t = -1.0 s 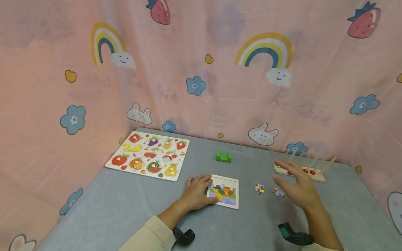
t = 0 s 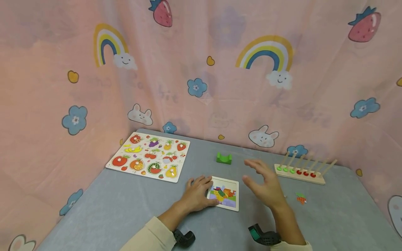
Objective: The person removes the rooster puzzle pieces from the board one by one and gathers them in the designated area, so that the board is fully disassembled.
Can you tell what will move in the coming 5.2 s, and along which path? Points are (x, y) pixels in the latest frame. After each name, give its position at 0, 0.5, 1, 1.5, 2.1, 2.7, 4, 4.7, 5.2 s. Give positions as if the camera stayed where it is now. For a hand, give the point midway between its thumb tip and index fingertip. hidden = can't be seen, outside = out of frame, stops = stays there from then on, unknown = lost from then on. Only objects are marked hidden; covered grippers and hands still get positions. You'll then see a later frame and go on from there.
lavender puzzle piece with purple and green tail feathers: (216, 191) (216, 191) (216, 191) (216, 191) (216, 189) (215, 188) (227, 181) (245, 183) (261, 191)
right hand: (248, 168) (235, 171) (228, 180) (224, 188) (226, 188) (222, 189) (233, 181) (250, 183) (267, 190)

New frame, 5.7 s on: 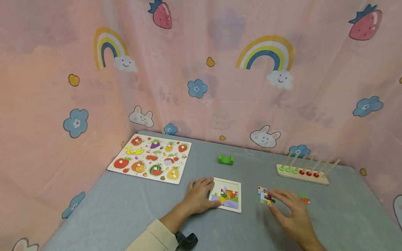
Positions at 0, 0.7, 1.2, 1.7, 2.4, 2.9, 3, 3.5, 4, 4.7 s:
lavender puzzle piece with purple and green tail feathers: (267, 199) (264, 205) (264, 207) stops
right hand: (272, 197) (269, 204) (269, 206) (269, 206) (269, 207) (270, 197) (270, 193) (262, 182) (247, 176) (232, 181)

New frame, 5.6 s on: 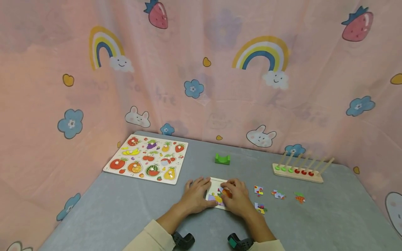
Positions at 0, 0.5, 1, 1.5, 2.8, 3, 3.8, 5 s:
puzzle piece with green and orange rooster wing: (220, 192) (222, 192) (221, 191) (222, 188) (262, 186) (270, 189) (284, 200) (282, 214)
right hand: (227, 189) (230, 187) (228, 188) (229, 184) (268, 185) (275, 187) (291, 196) (289, 211)

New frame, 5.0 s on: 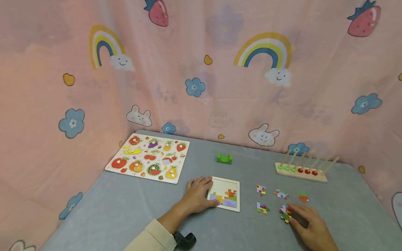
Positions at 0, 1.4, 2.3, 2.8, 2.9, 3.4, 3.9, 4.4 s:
right hand: (292, 211) (271, 181) (248, 176) (240, 180) (239, 182) (236, 188) (234, 193) (236, 192)

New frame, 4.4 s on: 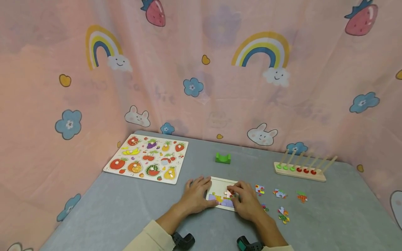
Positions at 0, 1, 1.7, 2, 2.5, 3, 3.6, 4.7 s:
puzzle piece with orange rooster chest: (230, 193) (232, 188) (247, 186) (256, 188) (278, 193) (298, 201) (306, 212) (304, 219)
right hand: (235, 192) (239, 186) (253, 183) (264, 186) (286, 191) (304, 197) (311, 207) (310, 215)

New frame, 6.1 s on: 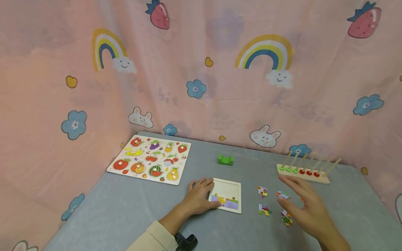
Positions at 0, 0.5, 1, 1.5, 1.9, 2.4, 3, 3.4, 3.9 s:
right hand: (281, 186) (262, 181) (246, 179) (232, 181) (226, 187) (224, 192) (224, 197) stops

